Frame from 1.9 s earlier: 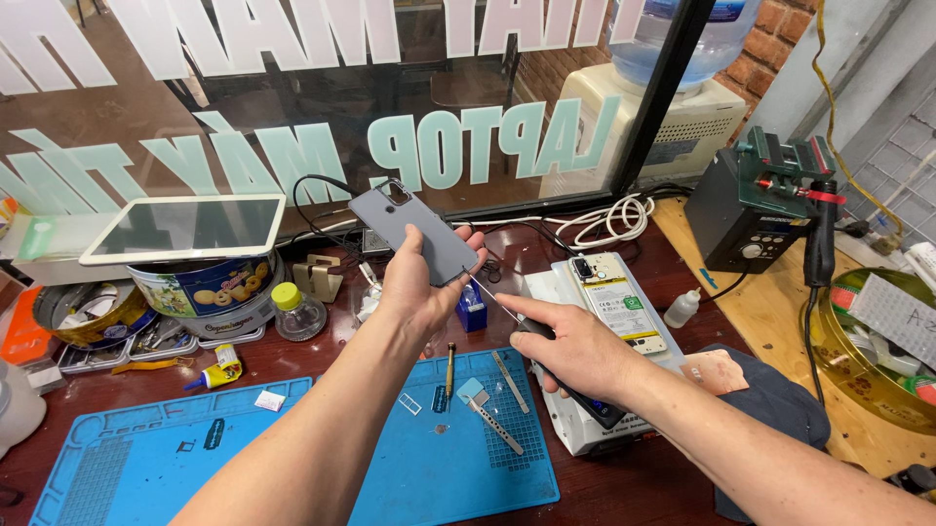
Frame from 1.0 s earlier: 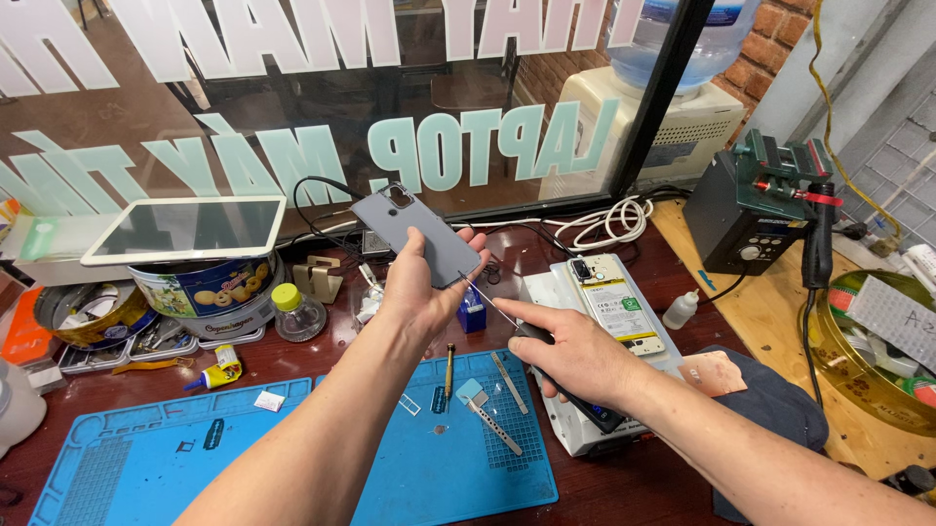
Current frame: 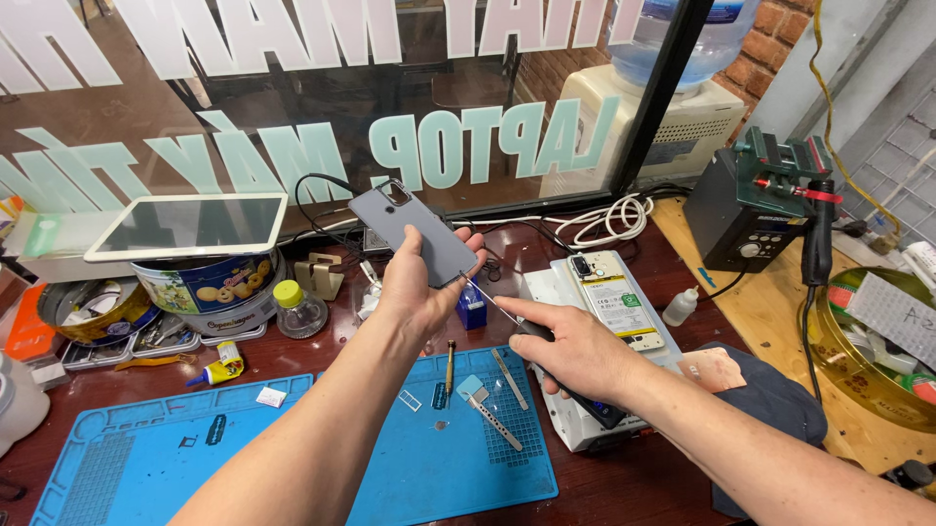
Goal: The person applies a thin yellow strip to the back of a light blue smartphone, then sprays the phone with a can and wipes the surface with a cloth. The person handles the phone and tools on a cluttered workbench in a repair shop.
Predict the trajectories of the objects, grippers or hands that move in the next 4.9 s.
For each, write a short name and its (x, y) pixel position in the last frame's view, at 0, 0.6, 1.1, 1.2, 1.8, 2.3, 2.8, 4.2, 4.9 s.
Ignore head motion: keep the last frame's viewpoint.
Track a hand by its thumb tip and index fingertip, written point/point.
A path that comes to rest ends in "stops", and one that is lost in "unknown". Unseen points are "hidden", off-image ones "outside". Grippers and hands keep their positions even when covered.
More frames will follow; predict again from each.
black electric rotary tool with thin metal tip: (563, 370) (560, 373) (560, 377) (560, 377) (558, 378) (557, 381) (560, 376) (558, 378) (549, 387)

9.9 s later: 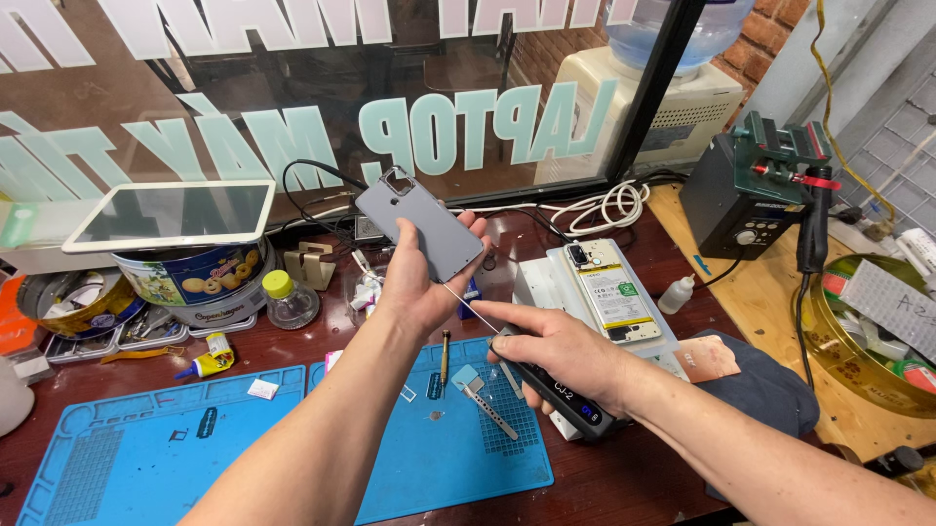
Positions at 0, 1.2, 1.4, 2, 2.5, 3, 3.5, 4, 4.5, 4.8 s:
light blue phone back cover with grey inside: (420, 225) (423, 232) (421, 234) (416, 240) (405, 249) (391, 265) (403, 283) (426, 307) (435, 333) (440, 346)
black electric rotary tool with thin metal tip: (546, 380) (558, 382) (553, 389) (561, 368) (522, 391) (534, 377) (545, 361) (538, 321) (520, 275) (517, 278)
left hand: (395, 216)/(446, 206) (384, 217)/(451, 224) (382, 219)/(450, 226) (377, 223)/(441, 235) (369, 228)/(436, 245) (355, 247)/(424, 266) (371, 266)/(425, 284) (428, 318)/(453, 324) (437, 340)/(461, 348) (439, 353)/(460, 363)
right hand: (497, 347)/(473, 308) (510, 347)/(488, 305) (508, 355)/(482, 312) (514, 342)/(496, 299) (486, 367)/(467, 321) (499, 363)/(492, 318) (508, 329)/(502, 290) (493, 282)/(496, 267) (481, 265)/(486, 234) (476, 274)/(471, 244)

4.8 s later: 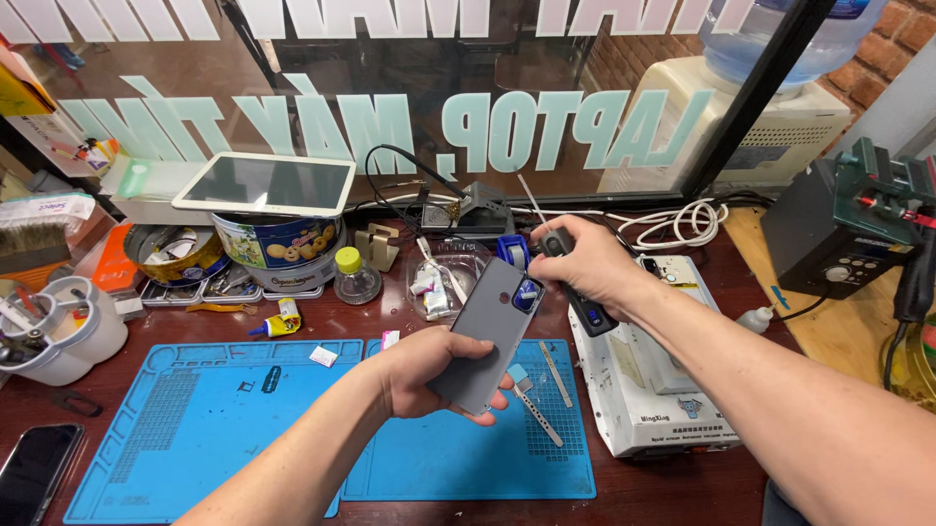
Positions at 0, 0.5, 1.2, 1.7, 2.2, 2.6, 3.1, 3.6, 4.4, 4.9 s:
light blue phone back cover with grey inside: (487, 336) (413, 319) (408, 307) (522, 272) (643, 302) (643, 307) (653, 310) (655, 310) (588, 243) (647, 312)
black electric rotary tool with thin metal tip: (575, 281) (554, 350) (513, 397) (481, 387) stops
left hand: (486, 342)/(505, 356) (391, 290)/(431, 322) (419, 351)/(375, 315) (531, 327)/(483, 292) (621, 303)/(612, 302) (625, 315)/(609, 291) (629, 313)/(613, 294) (636, 313)/(608, 296) (565, 233)/(563, 228) (628, 296)/(604, 279)
right hand: (533, 271)/(532, 241) (523, 324)/(534, 320) (492, 388)/(525, 361) (525, 287)/(520, 292) (663, 287)/(660, 281) (657, 294)/(661, 289) (666, 293)/(668, 288) (667, 291)/(671, 282) (641, 228)/(637, 235) (654, 294)/(666, 274)

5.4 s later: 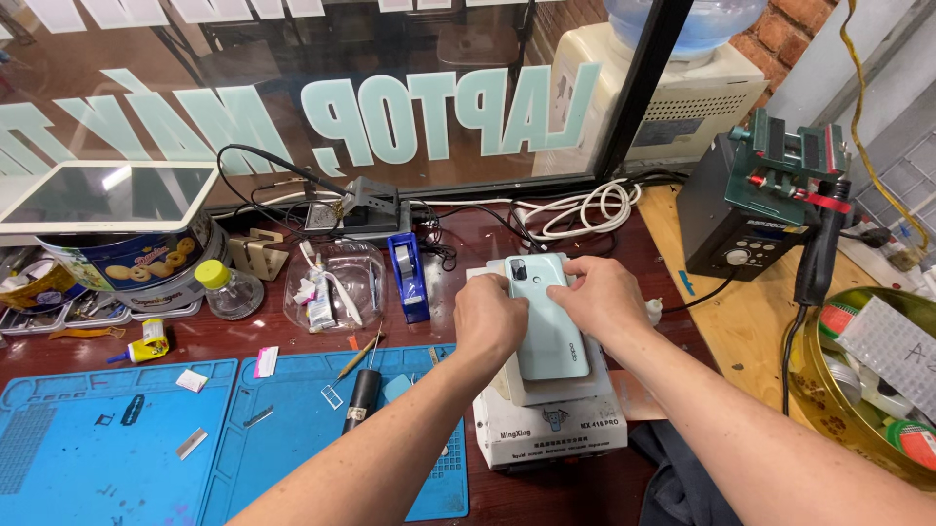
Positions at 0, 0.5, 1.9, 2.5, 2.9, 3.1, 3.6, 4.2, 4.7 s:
light blue phone back cover with grey inside: (547, 316) (550, 316) (545, 279) (564, 293) (580, 293) (582, 293) (542, 252) (529, 252) (532, 250)
smartphone body with exposed battery: hidden hidden (547, 283) (569, 300) (585, 301) (587, 301) (546, 259) (531, 258) (535, 256)
left hand: (523, 303)/(505, 285) (526, 305)/(503, 281) (527, 241)/(527, 237) (521, 207)/(546, 219) (574, 253)/(570, 232) (576, 252)/(582, 234) (522, 217)/(525, 216) (504, 218)/(501, 222) (507, 216)/(507, 218)
right hand: (552, 294)/(565, 270) (552, 297)/(566, 273) (562, 235)/(552, 238) (576, 230)/(562, 222) (600, 211)/(584, 219) (601, 213)/(587, 222) (577, 236)/(556, 267) (558, 275)/(554, 285) (560, 274)/(557, 283)

